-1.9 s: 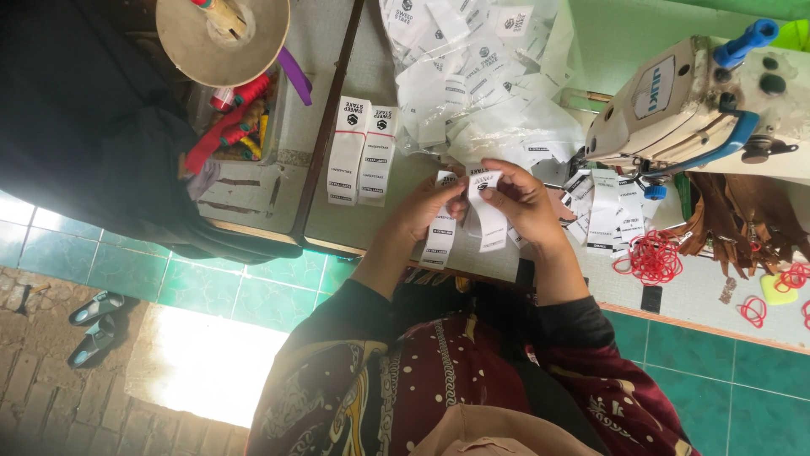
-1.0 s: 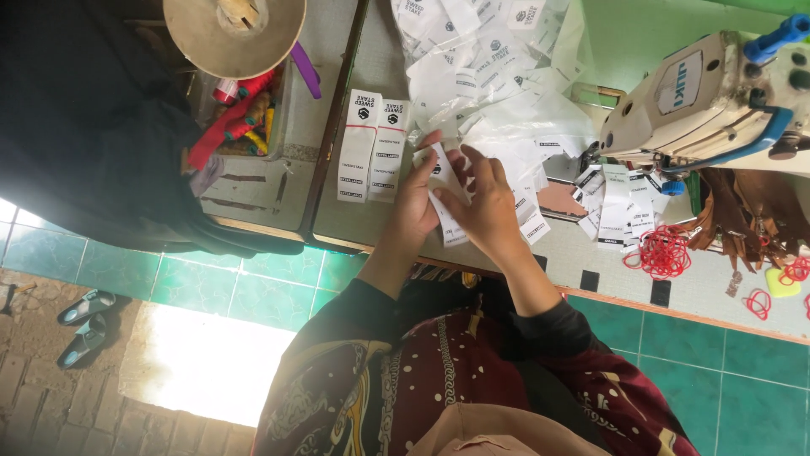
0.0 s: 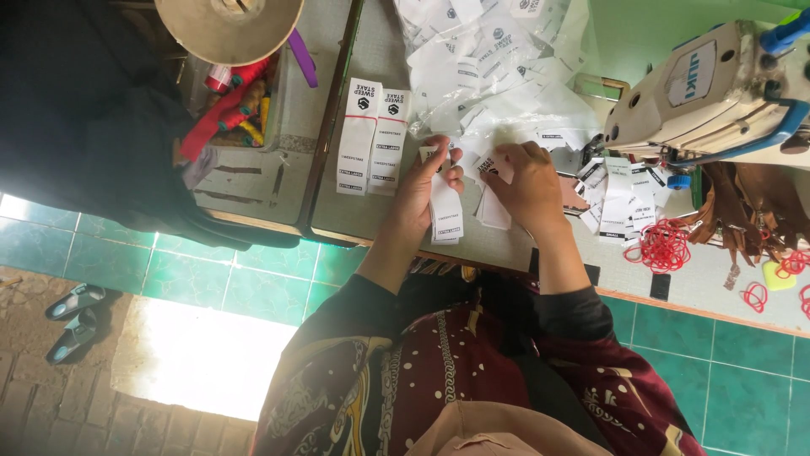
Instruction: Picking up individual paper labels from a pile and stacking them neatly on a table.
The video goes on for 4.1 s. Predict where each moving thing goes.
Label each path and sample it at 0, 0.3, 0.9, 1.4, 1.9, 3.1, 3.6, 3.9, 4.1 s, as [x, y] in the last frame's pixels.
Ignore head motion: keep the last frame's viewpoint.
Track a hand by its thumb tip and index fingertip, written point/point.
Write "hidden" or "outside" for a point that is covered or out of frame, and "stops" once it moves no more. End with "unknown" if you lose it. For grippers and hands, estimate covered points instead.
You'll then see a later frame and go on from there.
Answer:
white printed label: [496, 174] [496, 176] [492, 178] [457, 187] [442, 179] hidden hidden hidden hidden
white printed label: hidden hidden hidden hidden [514, 190] [445, 177] [441, 190] stops
left hand: [443, 146]/[443, 140] [437, 142]/[446, 141] [439, 143]/[448, 141] [436, 140]/[447, 132] [425, 139]/[428, 128] [427, 141]/[424, 130] [430, 142]/[430, 124] [430, 142]/[432, 126] [436, 144]/[436, 127]
right hand: [492, 174]/[501, 153] [497, 166]/[499, 158] [489, 174]/[493, 165] [452, 173]/[463, 152] [436, 202]/[451, 166] [449, 207]/[460, 179] [512, 222]/[527, 185] [521, 207]/[527, 185] [522, 193]/[523, 185]

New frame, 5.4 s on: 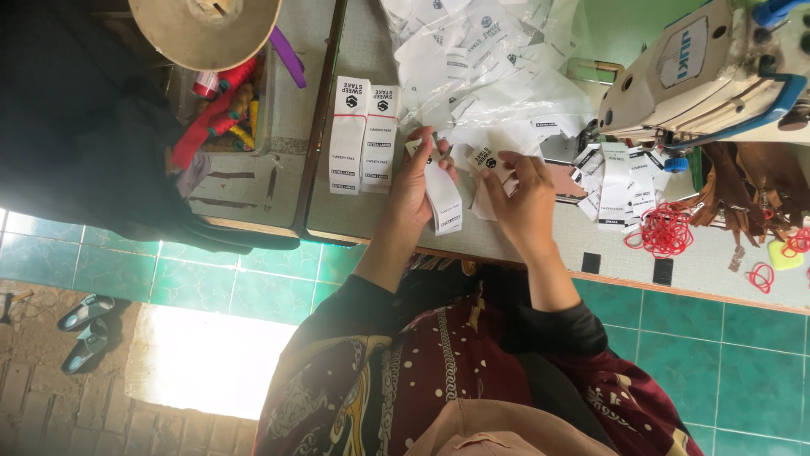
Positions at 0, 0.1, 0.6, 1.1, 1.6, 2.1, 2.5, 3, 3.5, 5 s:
white printed label: [496, 171] [496, 171] [498, 172] [492, 173] [442, 185] [441, 191] [443, 192] hidden hidden hidden
white printed label: hidden hidden hidden hidden hidden [502, 171] [494, 170] [440, 186] [445, 191] hidden
left hand: [430, 136]/[428, 131] [427, 136]/[430, 133] [417, 133]/[434, 135] [418, 134]/[437, 134] [424, 137]/[428, 126] [416, 134]/[435, 142] [421, 134]/[438, 138] [422, 135]/[429, 125] [428, 138]/[432, 132] [447, 148]/[445, 119]
right hand: [489, 169]/[503, 155] [500, 171]/[514, 156] [497, 174]/[508, 162] [484, 166]/[489, 168] [439, 169]/[466, 137] [499, 175]/[513, 165] [498, 157]/[501, 159] [447, 168]/[462, 152] [497, 158]/[506, 146] [534, 163]/[533, 164]

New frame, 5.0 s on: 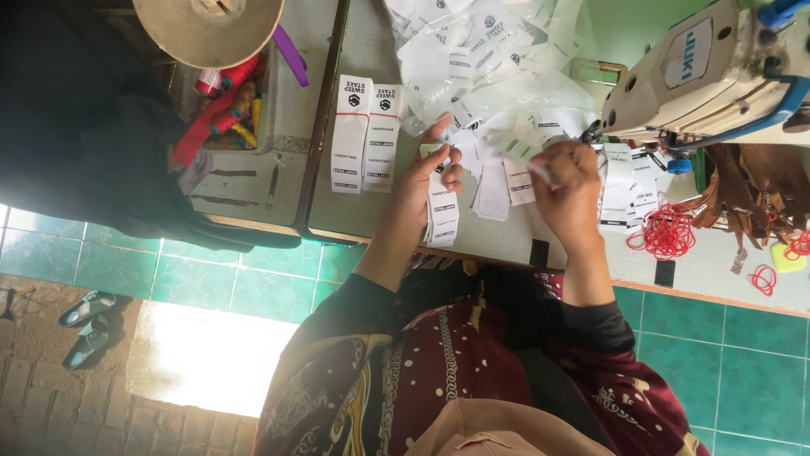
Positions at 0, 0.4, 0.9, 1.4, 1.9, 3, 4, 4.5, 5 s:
white printed label: [529, 158] [521, 183] [519, 167] [519, 167] hidden hidden hidden hidden hidden
white printed label: [492, 189] [492, 189] [489, 196] [485, 172] [484, 174] [472, 155] [483, 166] [478, 181] [478, 181]
white printed label: hidden hidden hidden hidden hidden [505, 162] [520, 148] [500, 171] [489, 160]
left hand: [448, 146]/[446, 117] [445, 146]/[443, 118] [444, 145]/[446, 120] [448, 146]/[453, 130] [446, 147]/[462, 135] [452, 147]/[470, 135] [453, 147]/[466, 129] [447, 145]/[458, 133] [450, 148]/[463, 137]
right hand: [535, 162]/[534, 163] [523, 205]/[516, 172] [492, 214]/[489, 190] [495, 189]/[484, 190] [497, 146]/[486, 142] [504, 168]/[512, 153] [519, 179]/[543, 151] [521, 175]/[523, 169] [492, 158]/[503, 142]

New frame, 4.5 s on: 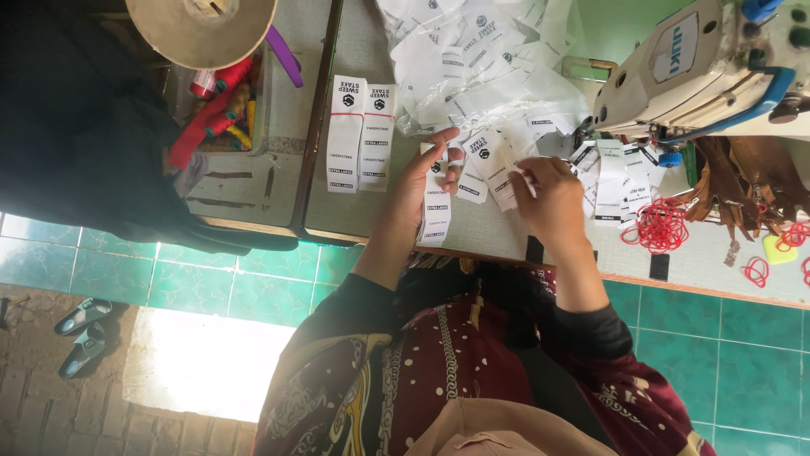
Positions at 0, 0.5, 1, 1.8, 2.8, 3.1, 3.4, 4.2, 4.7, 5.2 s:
white printed label: [496, 168] [485, 158] [485, 154] [481, 152] [432, 175] [431, 169] [430, 180] [430, 183] stops
white printed label: hidden hidden hidden hidden [496, 166] [496, 166] [496, 166] [501, 167] [499, 170] [457, 158]
left hand: [443, 143]/[453, 132] [446, 146]/[458, 136] [444, 142]/[457, 132] [443, 142]/[458, 132] [412, 131]/[422, 121] [421, 135]/[414, 116] [422, 135]/[420, 123] [413, 133]/[426, 122] [415, 133]/[428, 122] [413, 131]/[432, 119]
right hand: [517, 172]/[518, 166] [488, 156]/[498, 140] [489, 153]/[482, 129] [481, 151]/[473, 136] [428, 202]/[441, 158] [442, 190]/[449, 167] [497, 171]/[515, 156] [505, 181]/[513, 156] [504, 177]/[508, 164] [454, 162]/[460, 154]

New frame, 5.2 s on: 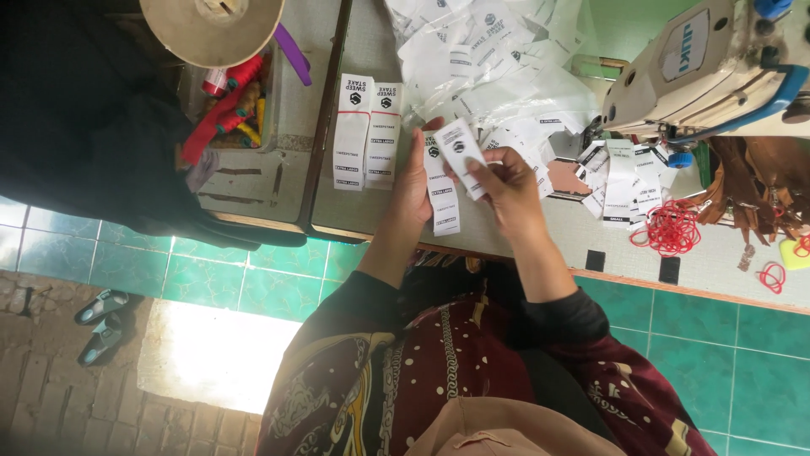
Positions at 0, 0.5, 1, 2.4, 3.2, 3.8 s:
white printed label: [466, 158] [442, 174] [442, 187] hidden hidden hidden
white printed label: hidden [519, 169] [522, 169] [447, 178] [444, 189] [444, 189]
white printed label: hidden hidden hidden hidden [517, 166] [488, 163]
left hand: [423, 130]/[442, 119] [431, 135]/[440, 126] [439, 136]/[446, 125] [431, 135]/[448, 126] [440, 138]/[448, 136] [429, 134]/[448, 136]
right hand: [463, 162]/[469, 154] [507, 160]/[512, 150] [509, 172]/[521, 148] [458, 165]/[466, 150] [509, 166]/[521, 154] [497, 159]/[502, 152]

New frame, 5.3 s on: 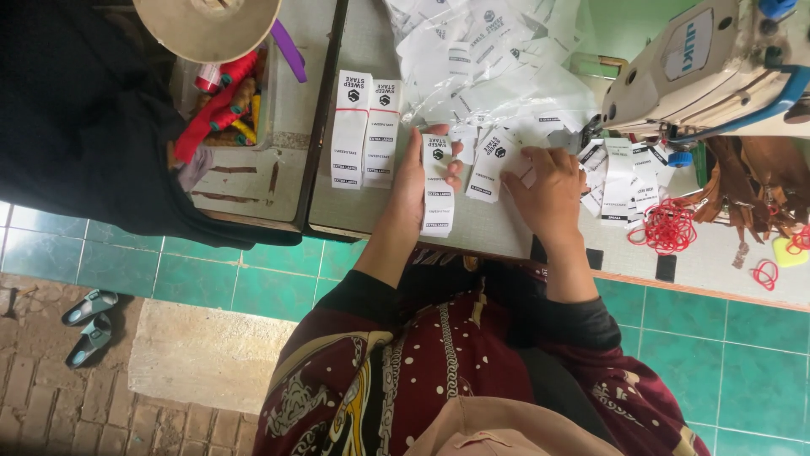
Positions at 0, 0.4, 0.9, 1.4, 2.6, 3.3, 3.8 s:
white printed label: [516, 165] [516, 165] [515, 164] [499, 156] [445, 181] stops
left hand: [412, 127]/[443, 127] [416, 129]/[445, 128] [437, 137]/[444, 130] stops
right hand: [512, 175]/[528, 156] [510, 176]/[524, 156] [515, 173]/[523, 154] [510, 164]/[514, 162] [478, 176]/[485, 157] [503, 166]/[517, 149] [503, 165]/[517, 147]

